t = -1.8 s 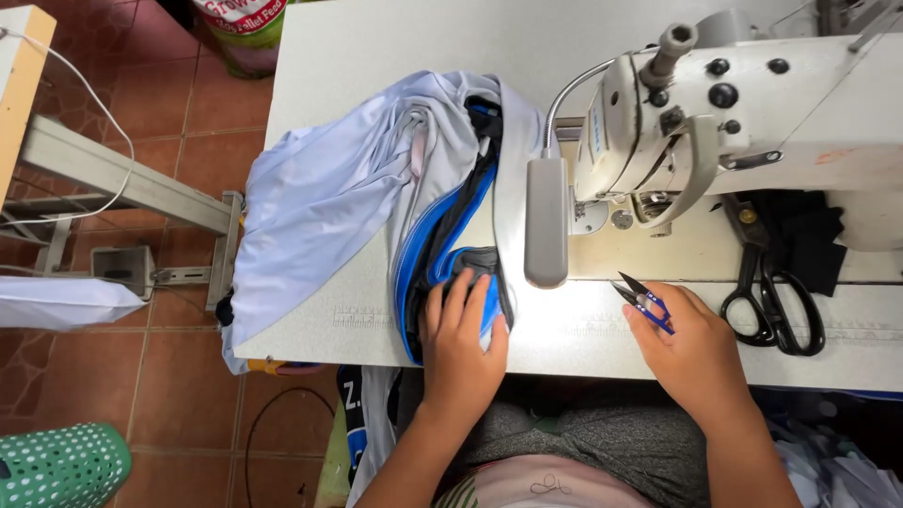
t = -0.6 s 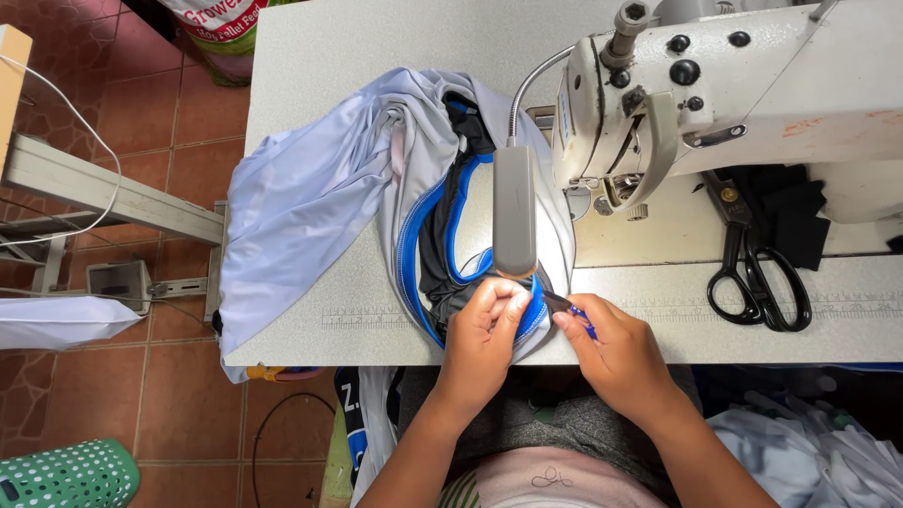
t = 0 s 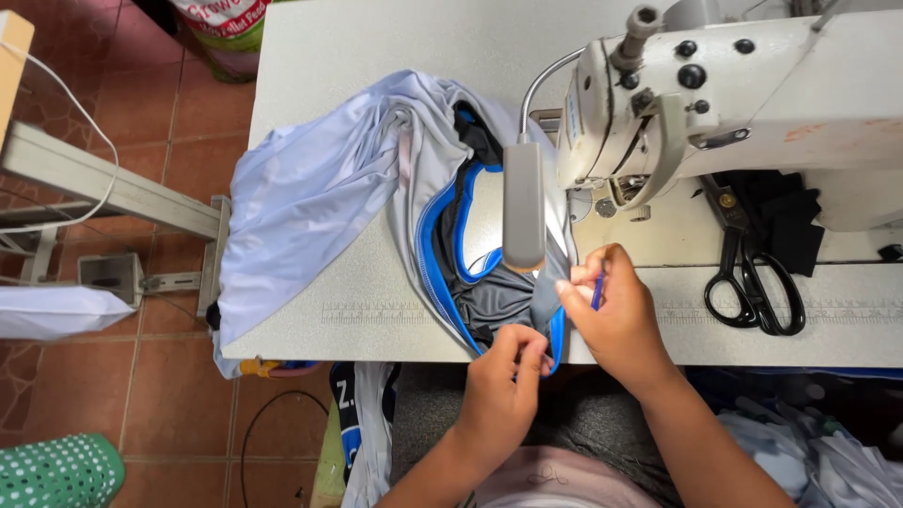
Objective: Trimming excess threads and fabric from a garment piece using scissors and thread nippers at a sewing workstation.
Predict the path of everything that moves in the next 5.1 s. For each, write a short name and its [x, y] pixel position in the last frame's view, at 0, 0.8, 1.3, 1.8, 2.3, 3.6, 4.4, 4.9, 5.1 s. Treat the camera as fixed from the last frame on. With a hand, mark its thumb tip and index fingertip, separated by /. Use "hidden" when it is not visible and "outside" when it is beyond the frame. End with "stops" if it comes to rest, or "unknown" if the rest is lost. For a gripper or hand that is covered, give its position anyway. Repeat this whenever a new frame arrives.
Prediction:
pale blue jersey with blue and black trim: [388, 209] [388, 212] [393, 213] [398, 225] [402, 252] stops
blue thread nippers: [598, 289] [566, 340] [569, 310] [551, 426] [669, 262] [647, 264] stops
large black tailor scissors: [741, 246] [741, 246] [741, 246] [741, 246] [741, 246] [742, 320] [608, 387] [606, 375] [604, 374]
left hand: [535, 345]/[542, 354] [527, 357]/[532, 364] [434, 319]/[442, 315] [455, 221]/[468, 204] [376, 310]/[401, 303] [375, 238]/[393, 234] [429, 278]/[426, 265] [491, 331]/[490, 326] [495, 329]/[495, 321]
right hand: [566, 285]/[591, 281] [564, 350]/[579, 346] [534, 337]/[577, 315] [543, 446]/[552, 439] [667, 274]/[677, 245] [765, 417]/[745, 388] [607, 439]/[649, 431] [605, 441]/[638, 408] [604, 439]/[639, 416]

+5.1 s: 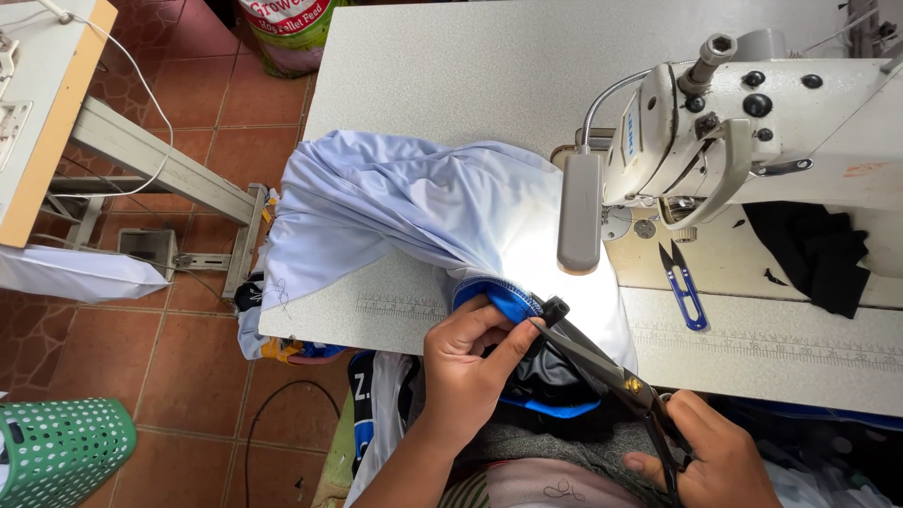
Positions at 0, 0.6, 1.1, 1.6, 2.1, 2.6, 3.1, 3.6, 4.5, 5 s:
pale blue jersey with blue and black trim: [459, 247] [451, 264] [432, 240] [388, 233] [378, 237] [395, 241] [401, 252] [401, 251] [380, 249] [354, 253]
large black tailor scissors: [635, 387] [657, 384] [652, 387] [668, 390] [642, 393] [640, 401] [639, 395] [640, 391] [786, 268] [755, 266]
left hand: [535, 328]/[536, 320] [421, 273]/[409, 288] [435, 287]/[435, 277] [208, 249]/[209, 251] [394, 242]/[407, 278] [500, 318]/[485, 304] [550, 330]/[530, 307] [556, 326]/[531, 302] [496, 205]/[511, 201] [246, 75]/[271, 29]
right hand: [625, 456]/[662, 437] [643, 439]/[683, 452] [638, 443]/[669, 453] [655, 449]/[688, 464] [631, 450]/[664, 464] [614, 461]/[641, 438] [614, 458]/[647, 435] [617, 447]/[653, 456] [765, 300]/[846, 302] [750, 310]/[748, 293]

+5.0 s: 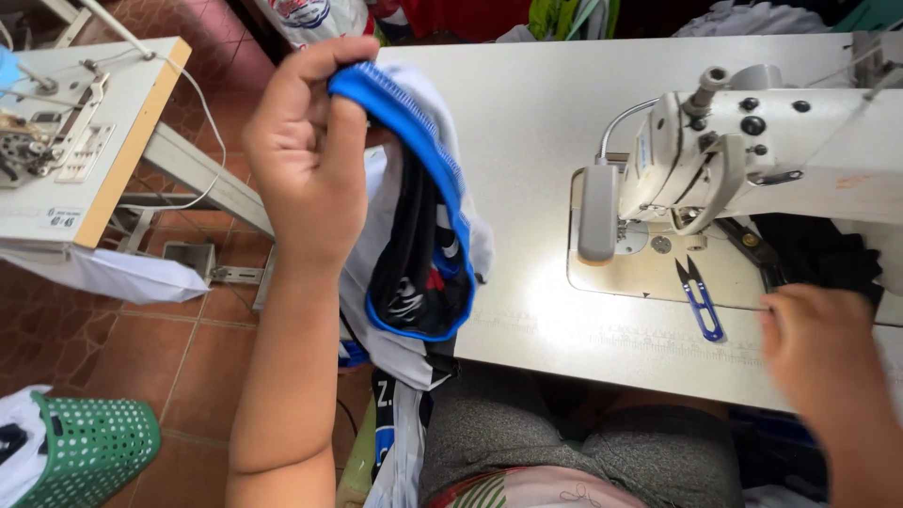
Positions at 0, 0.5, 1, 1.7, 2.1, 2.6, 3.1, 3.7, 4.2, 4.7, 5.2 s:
pale blue jersey with blue and black trim: [416, 226] [396, 222] [459, 281] [470, 267] [466, 269] [448, 270] [447, 338] [417, 220] [450, 244] [462, 252] [470, 273]
left hand: [350, 83]/[372, 50] outside [473, 230]/[492, 217] [537, 379]/[564, 364] [538, 387]/[552, 384] [467, 203]/[466, 190] [309, 300]/[332, 302] [350, 224]/[356, 208] [475, 241]/[470, 208] [431, 146]/[438, 131] [506, 151]/[507, 147]
right hand: [768, 318]/[765, 302] [595, 337]/[589, 339] [654, 336]/[674, 324] [722, 354]/[668, 311] [718, 367]/[673, 327] [555, 381]/[582, 326] [638, 411]/[617, 397] [622, 372]/[624, 366] [582, 361]/[576, 361] [518, 356]/[510, 358] [655, 381]/[643, 357]

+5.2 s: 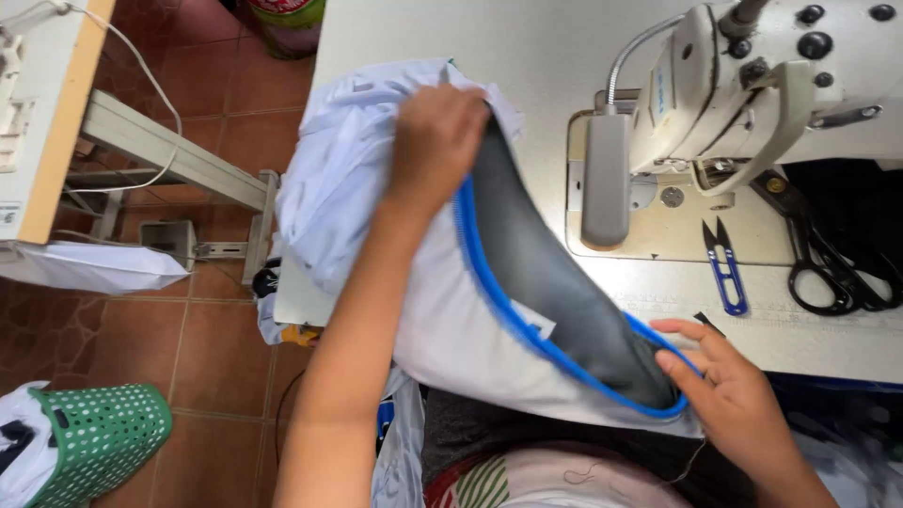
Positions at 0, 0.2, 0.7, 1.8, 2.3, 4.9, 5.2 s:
pale blue jersey with blue and black trim: [451, 254] [466, 256] [453, 249] [436, 424] [459, 430] [401, 441] [387, 431]
left hand: [483, 106]/[484, 100] [540, 167]/[544, 131] [577, 277]/[557, 193] [280, 495]/[250, 484] [398, 428]/[413, 389] [385, 338]/[383, 347] [481, 403]/[483, 397]
right hand: [662, 358]/[649, 330] [678, 357]/[684, 358] [694, 383]/[707, 400] [683, 390]/[660, 392] [702, 474]/[661, 455] [772, 425]/[784, 423] [698, 454]/[691, 433]

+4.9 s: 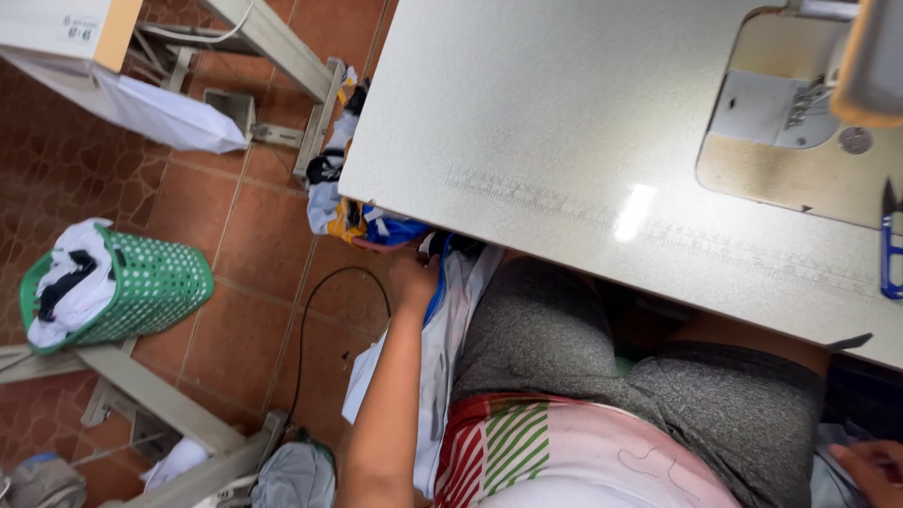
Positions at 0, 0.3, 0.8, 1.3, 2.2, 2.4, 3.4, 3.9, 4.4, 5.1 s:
pale blue jersey with blue and black trim: [430, 360] [436, 343] [551, 366] [522, 368] [574, 260] [599, 234] [610, 221] stops
left hand: [435, 256]/[431, 265] [543, 340]/[545, 335] [541, 401]/[538, 400] [459, 337]/[467, 350] [566, 57]/[555, 92] [637, 58]/[621, 66] [687, 136]/[647, 82] [708, 199]/[695, 196] [718, 197]/[701, 196] [708, 180]/[727, 166]
right hand: [832, 448]/[845, 450] [762, 455]/[756, 432] [726, 398]/[732, 424] [678, 357]/[667, 328] [785, 356]/[763, 371] [801, 294]/[806, 280] [810, 284]/[795, 279] [764, 273]/[772, 248] [764, 250]/[774, 305] [781, 285]/[743, 280]

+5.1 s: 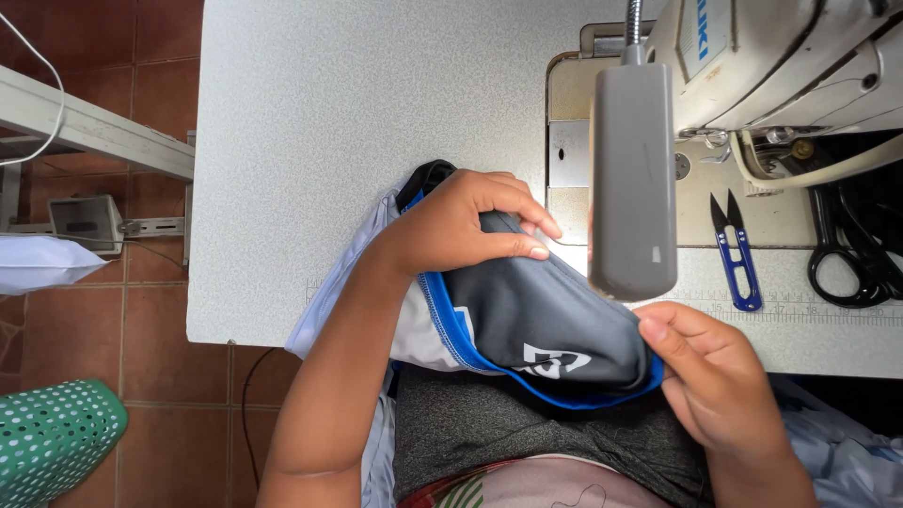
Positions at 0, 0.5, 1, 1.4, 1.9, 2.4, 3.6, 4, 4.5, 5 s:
pale blue jersey with blue and black trim: [473, 303] [476, 319] [455, 325] [427, 341] outside outside [504, 446] [505, 445] [466, 448] [505, 335]
left hand: [546, 256]/[559, 239] [491, 190]/[496, 165] [444, 156]/[447, 134] outside/[701, 389] outside outside/[653, 465] [421, 362]/[427, 354] [422, 368]/[436, 364] [301, 312]/[273, 318] [639, 232]/[625, 226]
right hand: [648, 325]/[616, 323] [673, 381]/[666, 358] [651, 396]/[649, 379] [686, 411]/[695, 385] [737, 452]/[723, 430] [734, 434]/[760, 434] [755, 357]/[769, 366] [765, 360]/[778, 364] [798, 359]/[803, 372] [739, 238]/[741, 237]

